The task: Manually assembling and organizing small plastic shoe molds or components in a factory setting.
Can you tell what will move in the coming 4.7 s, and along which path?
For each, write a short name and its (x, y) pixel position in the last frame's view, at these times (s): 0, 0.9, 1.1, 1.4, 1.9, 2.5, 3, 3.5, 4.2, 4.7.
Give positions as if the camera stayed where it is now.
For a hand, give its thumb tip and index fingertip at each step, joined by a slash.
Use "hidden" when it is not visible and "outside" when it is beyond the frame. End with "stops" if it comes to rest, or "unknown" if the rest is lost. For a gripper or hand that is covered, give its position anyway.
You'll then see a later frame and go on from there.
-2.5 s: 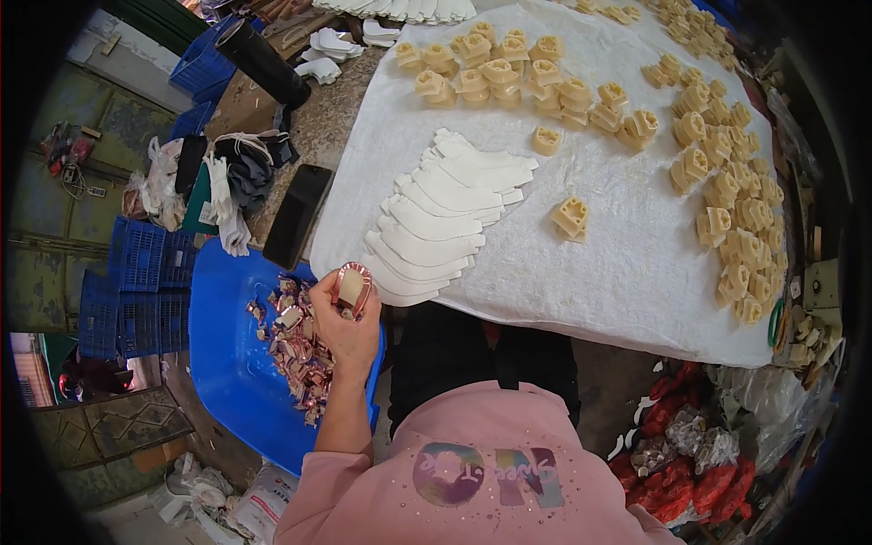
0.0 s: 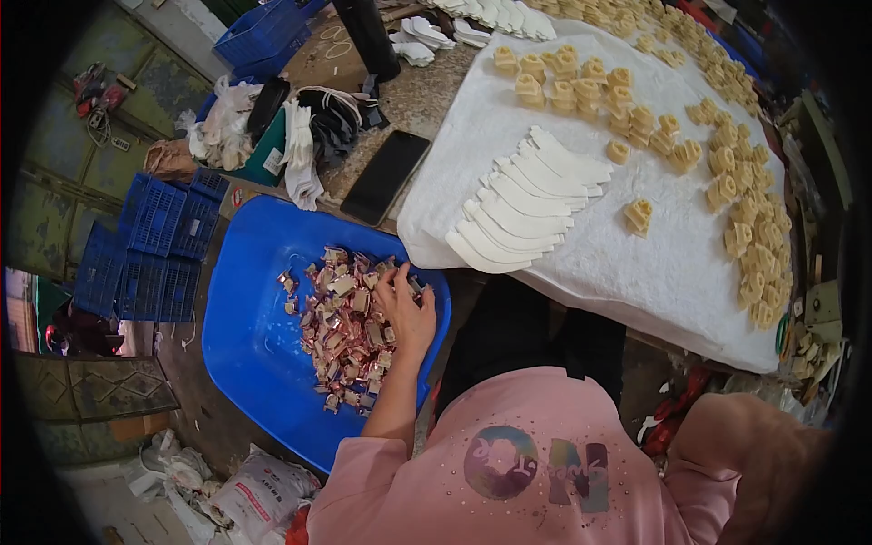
left hand: (429, 289)/(409, 262) (419, 250)/(380, 222) (419, 235)/(381, 206) (429, 225)/(396, 193) (428, 230)/(401, 194) (431, 222)/(397, 190) (429, 223)/(400, 190) (431, 226)/(404, 196) unknown
right hand: (788, 463)/(791, 425) (783, 460)/(791, 401) (773, 478)/(784, 426) (763, 505)/(778, 461) (734, 516)/(752, 476) (758, 510)/(781, 457) unknown

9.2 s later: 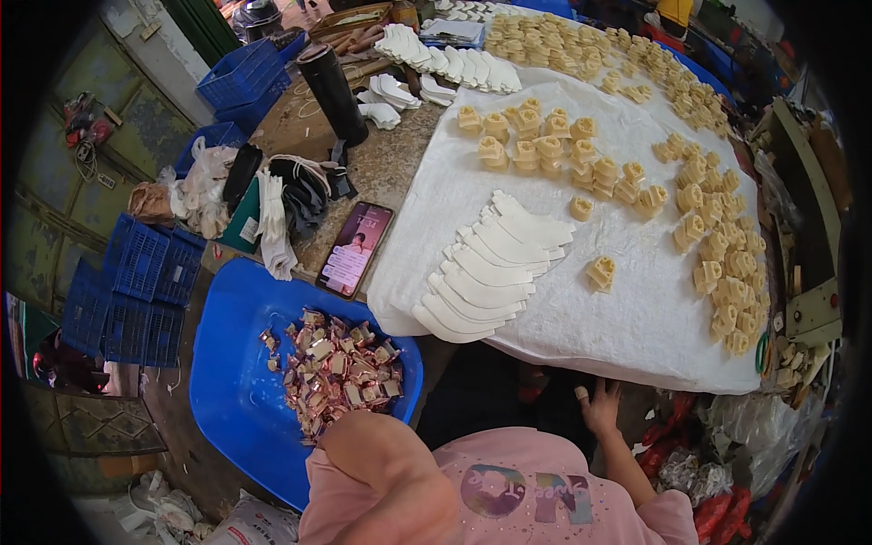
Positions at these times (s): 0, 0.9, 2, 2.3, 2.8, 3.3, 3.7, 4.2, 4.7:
beige plastic heel: (601, 270) (601, 270) (590, 292) (591, 298) (583, 298) (591, 296) stops
beige plastic heel: (601, 285) (601, 285) (594, 305) (636, 279) (617, 294) stops
stack of beige plastic heels: (650, 202) (650, 202) (650, 202) (650, 202) (650, 202) (646, 204) (667, 219) (595, 257) (642, 277)
right hand: (577, 391)/(602, 367) (602, 345)/(613, 316) (588, 300)/(596, 274) (625, 291)/(630, 269) (633, 260)/(659, 225) (644, 212)/(660, 184) (656, 221)/(681, 199) (605, 282)/(605, 235) (640, 292)/(648, 258)

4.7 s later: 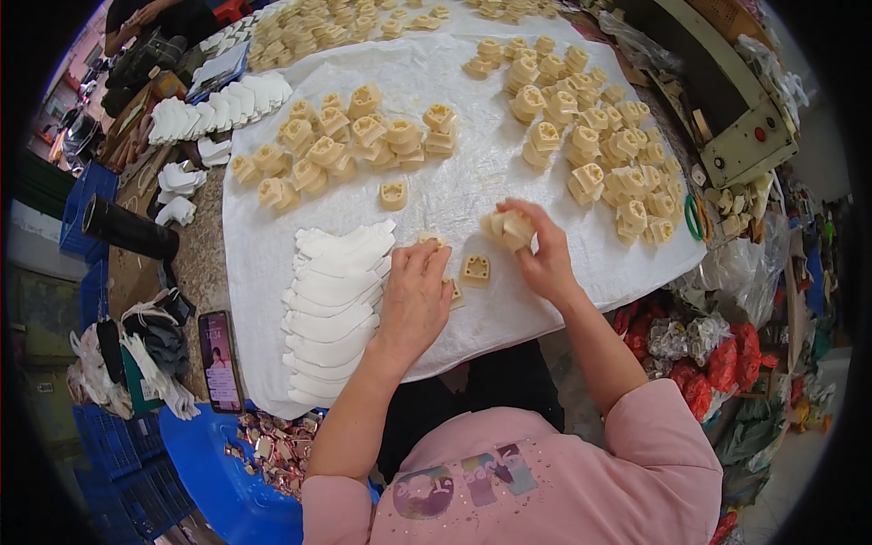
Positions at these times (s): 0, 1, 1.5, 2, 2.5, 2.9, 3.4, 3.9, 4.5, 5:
stack of beige plastic heels: (507, 228) (531, 240) (502, 270) (515, 270) (515, 270) (515, 270) (515, 270) (515, 270) hidden hidden
stack of beige plastic heels: (439, 131) (439, 131) (439, 131) (439, 131) (464, 123) (504, 207) (491, 240) (491, 240) hidden hidden
stack of beige plastic heels: (278, 195) (278, 195) (278, 195) (279, 192) (244, 196) (422, 214) (452, 222) (451, 215) hidden hidden
left hand: (444, 287)/(447, 247) (489, 277)/(487, 243) (468, 267)/(470, 229) (296, 208)/(269, 168) (262, 196)/(247, 181) (431, 243)/(425, 189) (467, 274)/(453, 200) (424, 252)/(427, 192) (527, 219)/(545, 148) (568, 209)/(589, 148)
right hand: (513, 244)/(503, 206) (524, 247)/(531, 215) (500, 289)/(489, 239) (467, 163)/(450, 101) (452, 131)/(473, 91) (520, 243)/(484, 189) (490, 223)/(475, 152) (427, 173)/(411, 109) (653, 230)/(695, 208) (640, 211)/(654, 169)

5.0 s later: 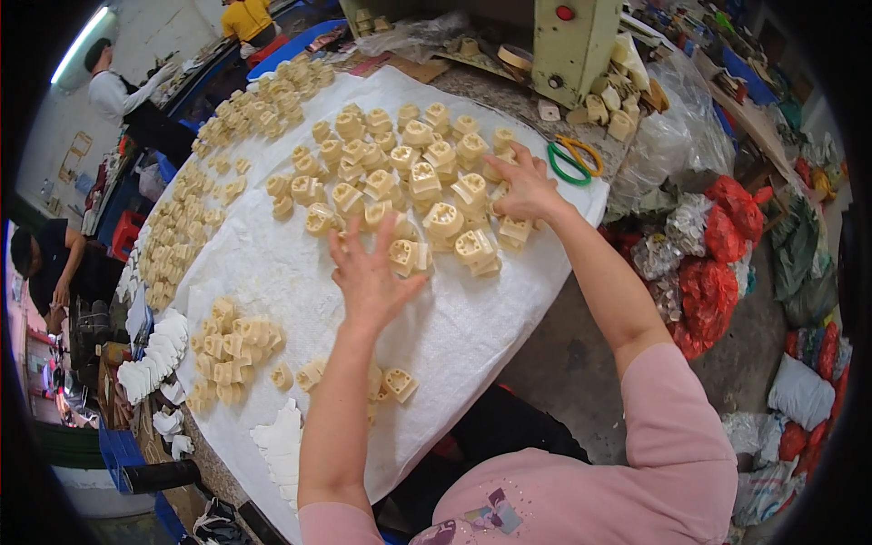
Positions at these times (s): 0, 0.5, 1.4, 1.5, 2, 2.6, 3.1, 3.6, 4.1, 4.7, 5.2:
stack of beige plastic heels: (409, 256) (410, 254) (414, 272) (403, 265) (318, 319) (327, 350) (317, 360) hidden hidden hidden hidden
stack of beige plastic heels: (514, 232) (514, 232) (509, 235) (503, 228) (546, 209) (349, 357) hidden hidden hidden hidden hidden
stack of beige plastic heels: hidden hidden hidden hidden hidden (470, 197) (470, 197) (470, 197) (467, 188) (431, 247) (326, 349)
left hand: (418, 285)/(391, 218) (419, 278)/(398, 235) (426, 283)/(404, 253) (414, 281)/(390, 254) (343, 325)/(309, 305) (335, 365)/(313, 333) (332, 373)/(293, 324) (356, 383)/(351, 361) (477, 342)/(490, 316) (433, 316)/(424, 261) (338, 371)/(321, 350)
right hand: (500, 214)/(488, 158) (505, 205)/(504, 178) (510, 212)/(508, 189) (511, 212)/(512, 193) (540, 203)/(562, 174) (342, 365)/(320, 318) (325, 352)/(302, 319) (251, 297)/(237, 270) (469, 181)/(466, 151) (433, 241)/(435, 207) (328, 360)/(293, 306)

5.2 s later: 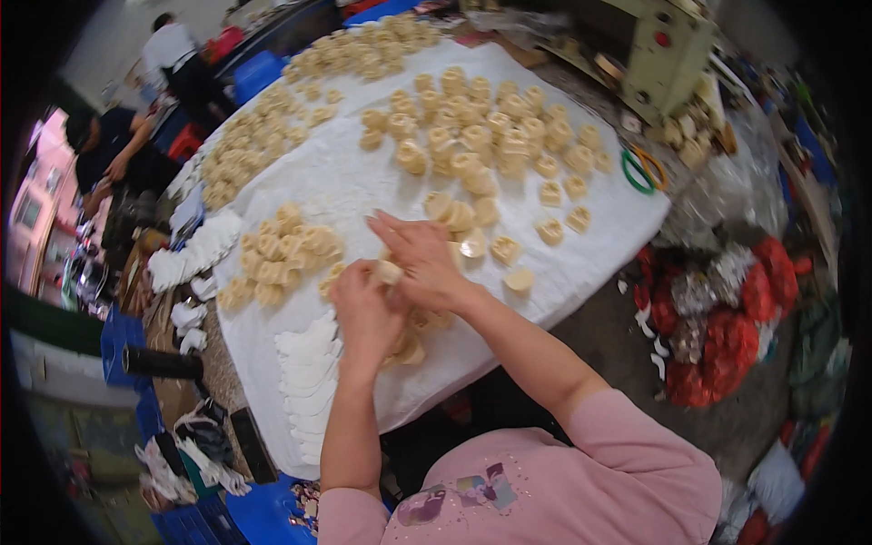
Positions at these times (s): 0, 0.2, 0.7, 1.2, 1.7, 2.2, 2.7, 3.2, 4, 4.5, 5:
stack of beige plastic heels: (441, 208) (441, 208) (445, 213) (433, 209) (352, 226) (364, 251) hidden hidden hidden hidden hidden
beige plastic heel: (549, 230) (549, 230) (549, 230) (549, 230) (549, 230) (549, 232) (533, 227) (533, 228) (488, 265) hidden hidden
stack of beige plastic heels: hidden (473, 175) (473, 175) (473, 175) (473, 175) (473, 175) (473, 175) (473, 175) (473, 175) (473, 175) (419, 217)
left hand: (393, 294)/(384, 268) (387, 285)/(364, 255) (457, 244)/(456, 200) (425, 220)/(424, 192) (354, 233)/(339, 215) (344, 259)/(351, 234) (365, 264)/(367, 240) (354, 268)/(343, 235) (364, 263)/(360, 239) (356, 261)/(352, 238) (359, 258)/(349, 230)
right hand: (387, 280)/(373, 220) (368, 272)/(359, 214) (533, 206)/(539, 185) (554, 195)/(557, 183) (558, 210)/(559, 186) (562, 217)/(561, 187) (418, 260)/(406, 222) (525, 206)/(528, 171) (475, 229)/(482, 201) (367, 264)/(349, 222) (433, 225)/(419, 191)

